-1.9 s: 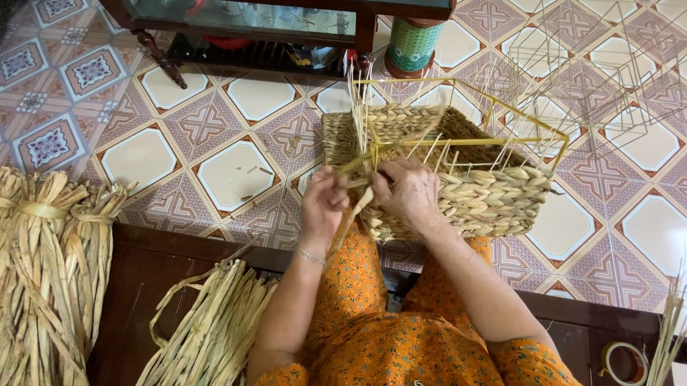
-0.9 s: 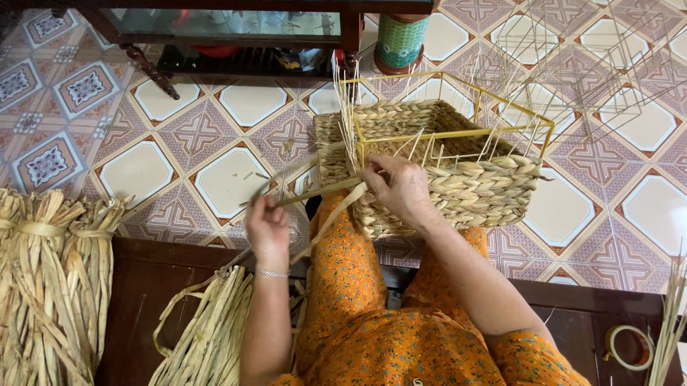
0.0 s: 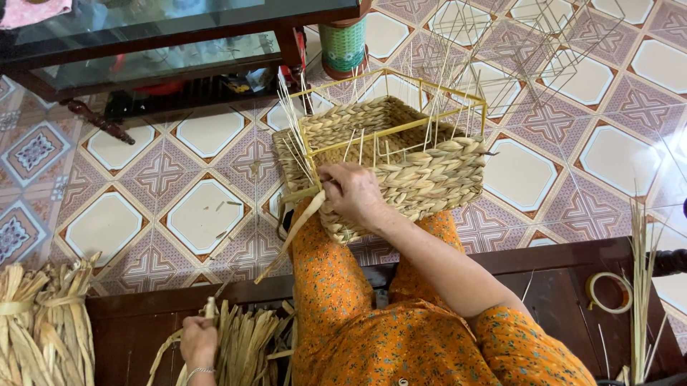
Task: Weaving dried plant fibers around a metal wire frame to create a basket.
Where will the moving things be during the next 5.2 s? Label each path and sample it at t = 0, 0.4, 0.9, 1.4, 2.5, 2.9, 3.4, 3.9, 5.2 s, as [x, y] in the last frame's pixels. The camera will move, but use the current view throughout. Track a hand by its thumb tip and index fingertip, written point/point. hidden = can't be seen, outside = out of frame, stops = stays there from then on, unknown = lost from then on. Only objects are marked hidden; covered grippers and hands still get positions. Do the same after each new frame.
woven basket with yellow wire frame: [395, 163] [396, 168] [397, 169] [396, 168] [396, 167] [399, 150] [358, 153] [344, 167] [344, 170]
pale dried fiber strand: [292, 234] [299, 226] [305, 227] [308, 222] [312, 213] [304, 207] [427, 237] [431, 259] [424, 242]
olive-tan dried fiber strand: [208, 322] [209, 294] [232, 275] [237, 269] hidden hidden [373, 199] [372, 227] hidden
left hand: [210, 327]/[206, 324] [261, 237]/[260, 235] [305, 189]/[306, 189] [313, 192]/[315, 189] [308, 187]/[311, 183] [270, 193]/[277, 191] [239, 179]/[258, 180] [259, 171]/[235, 166] [436, 160]/[436, 163]
right hand: [332, 180]/[321, 170] [334, 178]/[325, 173] [338, 183]/[328, 181] [331, 182]/[328, 182] [316, 194]/[325, 185] [346, 145]/[346, 148] [450, 79]/[448, 76] [453, 136]/[453, 125] [440, 142]/[438, 142]

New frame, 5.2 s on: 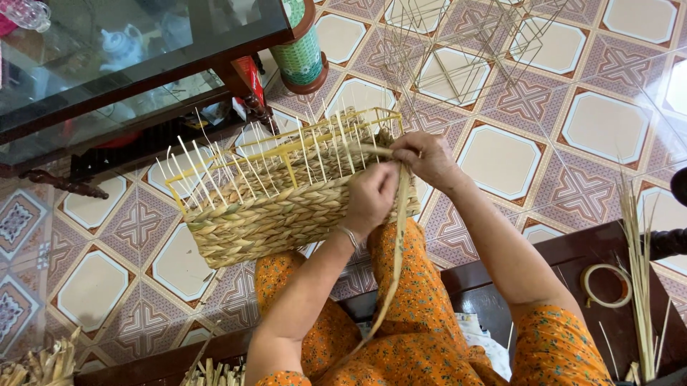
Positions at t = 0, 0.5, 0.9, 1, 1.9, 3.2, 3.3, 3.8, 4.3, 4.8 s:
pale dried fiber strand: [397, 257] [392, 260] [366, 274] [347, 181] [212, 121] hidden hidden hidden [354, 250] [346, 271]
olive-tan dried fiber strand: hidden [357, 235] [340, 209] [334, 200] [288, 130] hidden hidden hidden [337, 238] [324, 259]
left hand: [393, 171]/[394, 174] [357, 168]/[354, 173] [396, 198]/[380, 185] [378, 191]/[374, 185] [368, 150]/[372, 155] [362, 178]/[356, 178] [357, 166]/[354, 167] [366, 161]/[366, 167] [346, 173]/[335, 175] [222, 267]/[218, 264]
right hand: [395, 151]/[394, 151] [395, 147]/[399, 155] [386, 151]/[385, 137] [383, 152]/[381, 149] [388, 153]/[385, 154] [375, 152]/[378, 151] [376, 159]/[371, 154] [378, 153]/[379, 155] [368, 165]/[379, 170] [372, 158]/[371, 155]

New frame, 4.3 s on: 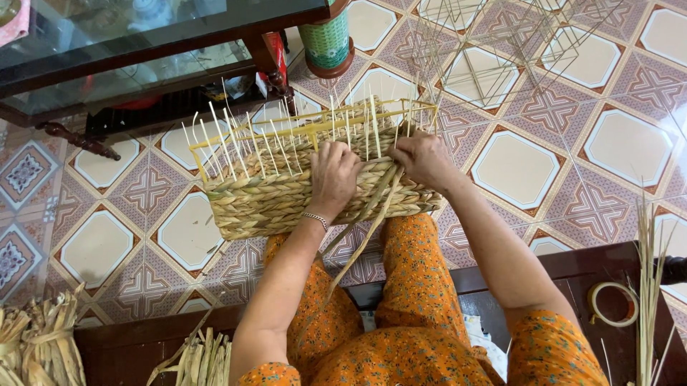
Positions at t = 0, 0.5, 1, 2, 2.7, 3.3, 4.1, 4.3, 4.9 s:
pale dried fiber strand: [365, 241] [354, 260] [356, 256] [356, 244] [349, 248] [297, 133] [354, 265] [340, 264] [337, 267]
olive-tan dried fiber strand: [349, 227] [334, 246] [331, 243] [345, 227] hidden hidden [284, 137] [274, 145] [275, 143]
tan dried fiber strand: hidden hidden [193, 372] [284, 188] [277, 205] [283, 207] [311, 211] [314, 146] hidden
left hand: [365, 163]/[354, 164] [233, 243]/[230, 239] [209, 345]/[206, 344] [389, 159]/[383, 155] [387, 179]/[369, 162] [353, 145]/[354, 135] [380, 177]/[379, 180] [350, 157]/[354, 139] [347, 159]/[337, 137]
right hand: [389, 158]/[398, 164] [394, 151]/[393, 148] [397, 148]/[397, 148] [398, 164]/[402, 161] [387, 146]/[394, 131] [376, 162]/[375, 154] [382, 149]/[388, 157] [379, 157]/[379, 161] [367, 162]/[374, 158]

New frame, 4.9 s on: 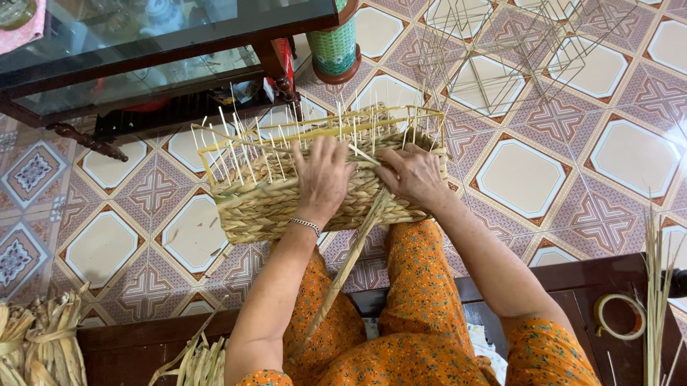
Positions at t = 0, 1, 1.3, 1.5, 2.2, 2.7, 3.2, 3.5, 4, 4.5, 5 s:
pale dried fiber strand: [343, 270] [360, 266] [347, 260] [326, 272] [263, 144] [284, 186] [360, 254] [359, 257] [305, 193] [283, 143] [285, 162]
tan dried fiber strand: hidden hidden hidden hidden [285, 229] [283, 223] [280, 218] [285, 228] [276, 208] [277, 206] hidden
left hand: [357, 162]/[348, 140] [360, 187]/[359, 195] [330, 169]/[332, 165] [389, 202]/[372, 172] [361, 164]/[367, 162] [362, 167]/[369, 176] [364, 170]/[360, 160] [361, 171]/[353, 185] [355, 193]/[355, 188] [366, 173]/[367, 166] [353, 167]/[356, 171]
right hand: [376, 166]/[383, 162] [389, 151]/[400, 159] [385, 151]/[394, 146] [384, 147]/[389, 129] [385, 165]/[385, 166] [385, 159]/[384, 158] [373, 167]/[380, 170] [374, 156]/[385, 168] [367, 157]/[371, 151] [373, 162]/[373, 162] [371, 162]/[368, 162]

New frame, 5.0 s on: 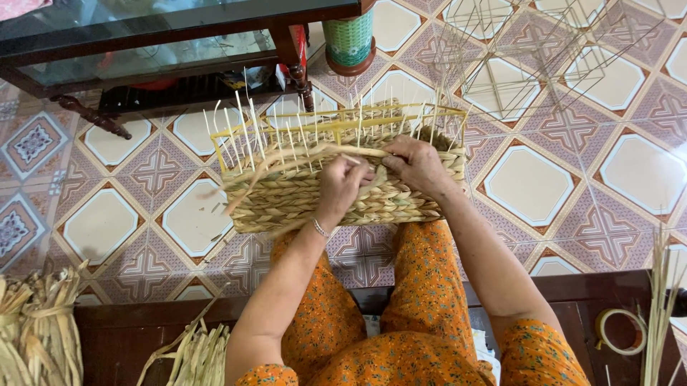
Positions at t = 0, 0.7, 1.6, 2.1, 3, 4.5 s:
pale dried fiber strand: [295, 153] hidden [301, 197] [278, 121] [344, 239] [312, 99]
tan dried fiber strand: hidden hidden [271, 208] [267, 198] [260, 179] [267, 194]
left hand: [364, 163]/[366, 167] [343, 163]/[344, 164] [349, 189]/[342, 183] [360, 164]/[360, 159] [324, 155]/[330, 146] [332, 155]/[337, 161]
right hand: [382, 159]/[379, 159] [374, 158]/[385, 166] [368, 155]/[368, 149] [372, 161]/[374, 164] [362, 170]/[363, 166] [359, 148]/[362, 138]

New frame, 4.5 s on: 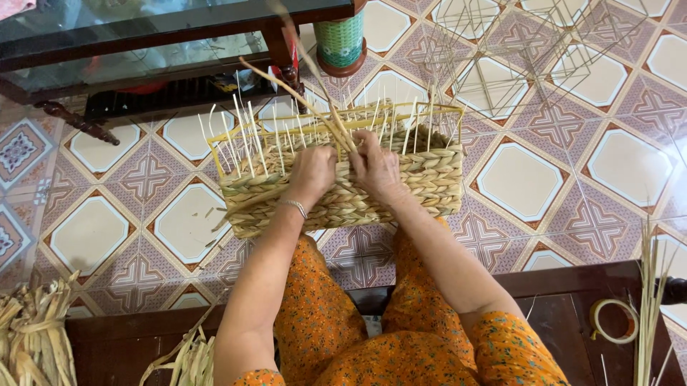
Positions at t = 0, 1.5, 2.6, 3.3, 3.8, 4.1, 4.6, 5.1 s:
woven basket with yellow wire frame: [341, 172] [347, 179] [347, 175] [368, 175] stops
tan dried fiber strand: [263, 197] hidden [303, 205] [321, 217] [302, 178] [319, 145] [318, 141] [331, 231]
left hand: [327, 157]/[332, 163] [311, 162]/[314, 169] [263, 173]/[262, 177] [275, 197]/[268, 202] [359, 230]/[366, 227] [340, 169]/[342, 176] [356, 180]/[358, 187] [306, 184]/[305, 188]
right hand: [354, 151]/[357, 140] [352, 161]/[344, 152] [454, 162]/[470, 149] [364, 184]/[359, 175] [361, 173]/[366, 172] [363, 170]/[365, 170] [366, 166]/[367, 167] [350, 171]/[356, 173]

